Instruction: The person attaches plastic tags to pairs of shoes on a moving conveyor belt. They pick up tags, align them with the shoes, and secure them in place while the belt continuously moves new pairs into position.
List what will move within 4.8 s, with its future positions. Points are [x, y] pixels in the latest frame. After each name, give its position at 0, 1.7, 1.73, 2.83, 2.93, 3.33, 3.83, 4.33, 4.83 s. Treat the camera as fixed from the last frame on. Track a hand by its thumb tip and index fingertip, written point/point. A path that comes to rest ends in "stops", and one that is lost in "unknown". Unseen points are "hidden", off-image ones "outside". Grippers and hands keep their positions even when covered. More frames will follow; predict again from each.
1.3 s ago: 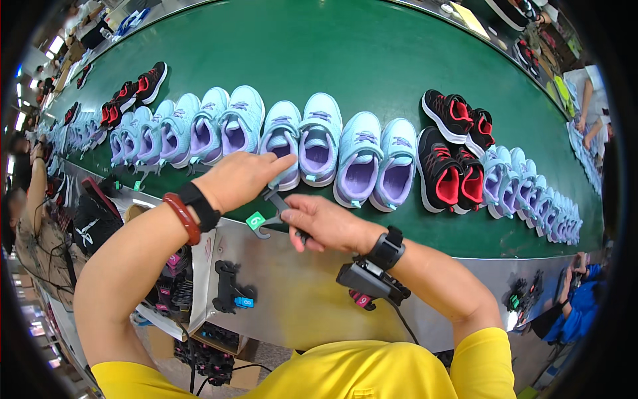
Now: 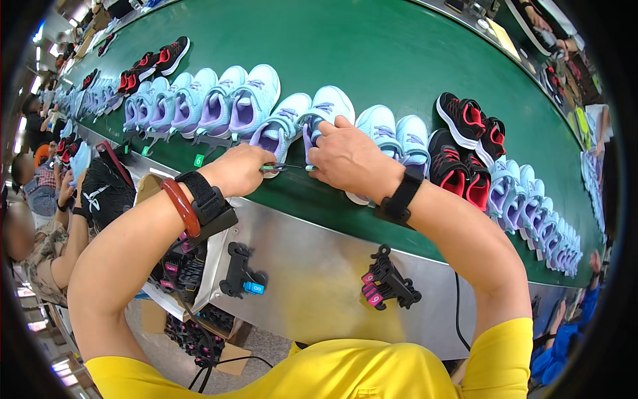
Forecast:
black hanger with green size tag: [287, 168] [291, 206] stops
light blue sneaker: [279, 130] [260, 115] stops
light blue sneaker: [326, 120] [288, 116] stops
bunch of black hangers with green tags: hidden [505, 295] [504, 294] [480, 334] [482, 337] [499, 354] [484, 354] [498, 335] [500, 320]
left hand: [265, 172]/[273, 168] [492, 313]/[496, 279] [493, 306]/[495, 273] [458, 342]/[465, 317] [459, 347]/[467, 322] [478, 360]/[475, 344] [460, 362]/[467, 343] [475, 337]/[473, 321] [477, 337]/[502, 306]
right hand: [316, 173]/[326, 165] [481, 310]/[500, 287] [478, 311]/[503, 286] [495, 313]/[488, 305] [496, 317]/[490, 306] [492, 337]/[492, 327] [513, 345]/[519, 341] [490, 343]/[489, 340] [491, 317]/[498, 306]

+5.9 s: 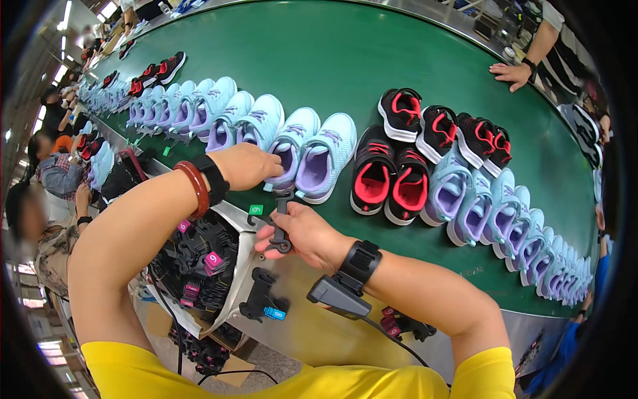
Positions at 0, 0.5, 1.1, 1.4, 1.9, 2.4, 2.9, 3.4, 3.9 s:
light blue sneaker: [292, 147] [295, 153] [287, 150] [287, 151] [286, 154] [271, 120] stops
light blue sneaker: [327, 157] [327, 157] [333, 157] [332, 154] [333, 146] [311, 137] stops
black hanger with green size tag: [276, 221] [272, 219] [299, 196] [296, 194] [291, 188] [268, 178] stops
black and red sneaker: [373, 172] [373, 172] [373, 172] [373, 172] [373, 172] [373, 172] [354, 178] [367, 193] [381, 209]
black and red sneaker: [409, 185] [409, 185] [409, 185] [409, 185] [409, 185] [409, 185] [389, 169] [382, 162] [416, 190]
small black and red sneaker: [400, 113] [400, 113] [400, 113] [400, 113] [400, 113] [400, 113] [387, 97] [389, 96] [389, 111]
small black and red sneaker: [437, 133] [437, 133] [437, 133] [437, 133] [437, 133] [437, 133] [423, 125] [420, 120] [428, 130]
left hand: [258, 178]/[271, 173] [272, 185]/[280, 177] [275, 193]/[287, 185] [265, 191]/[276, 190] [267, 191]/[275, 193] [285, 128]/[309, 127] [403, 147]/[413, 118] [405, 147]/[403, 125] [420, 153]/[412, 122]
right hand: [272, 212]/[267, 218] [268, 217]/[268, 224] [328, 204]/[329, 199] [325, 205]/[329, 199] [321, 196]/[325, 195] [425, 162]/[429, 150] [384, 211]/[374, 180] [343, 202]/[350, 183] [411, 245]/[415, 213]

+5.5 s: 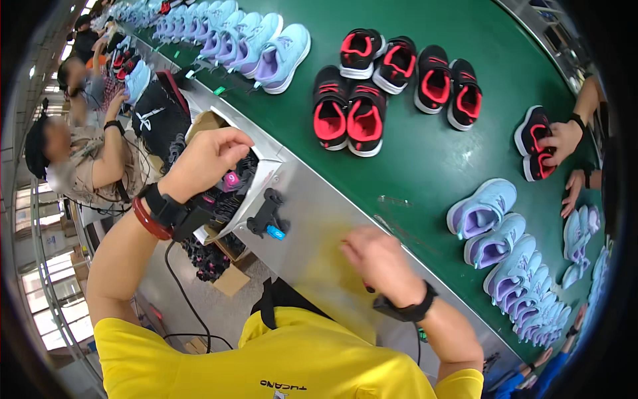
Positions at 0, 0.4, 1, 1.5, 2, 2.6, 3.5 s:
black hanger with blue size tag: hidden hidden [334, 183] [303, 174] [324, 152] stops
black and red sneaker: [331, 108] [331, 108] [329, 109] [329, 108] [320, 101] [316, 105] [312, 105]
left hand: [244, 149]/[246, 146] [251, 131]/[258, 125] [315, 143]/[318, 144] [307, 140]/[314, 137] [297, 145]/[315, 145] [298, 145]/[308, 144] [293, 145]/[299, 142]
right hand: [351, 250]/[350, 244] [273, 232]/[274, 227] [337, 186]/[338, 190] [310, 171]/[308, 185] [365, 159]/[366, 152] [348, 155]/[350, 153] [355, 157]/[357, 153]

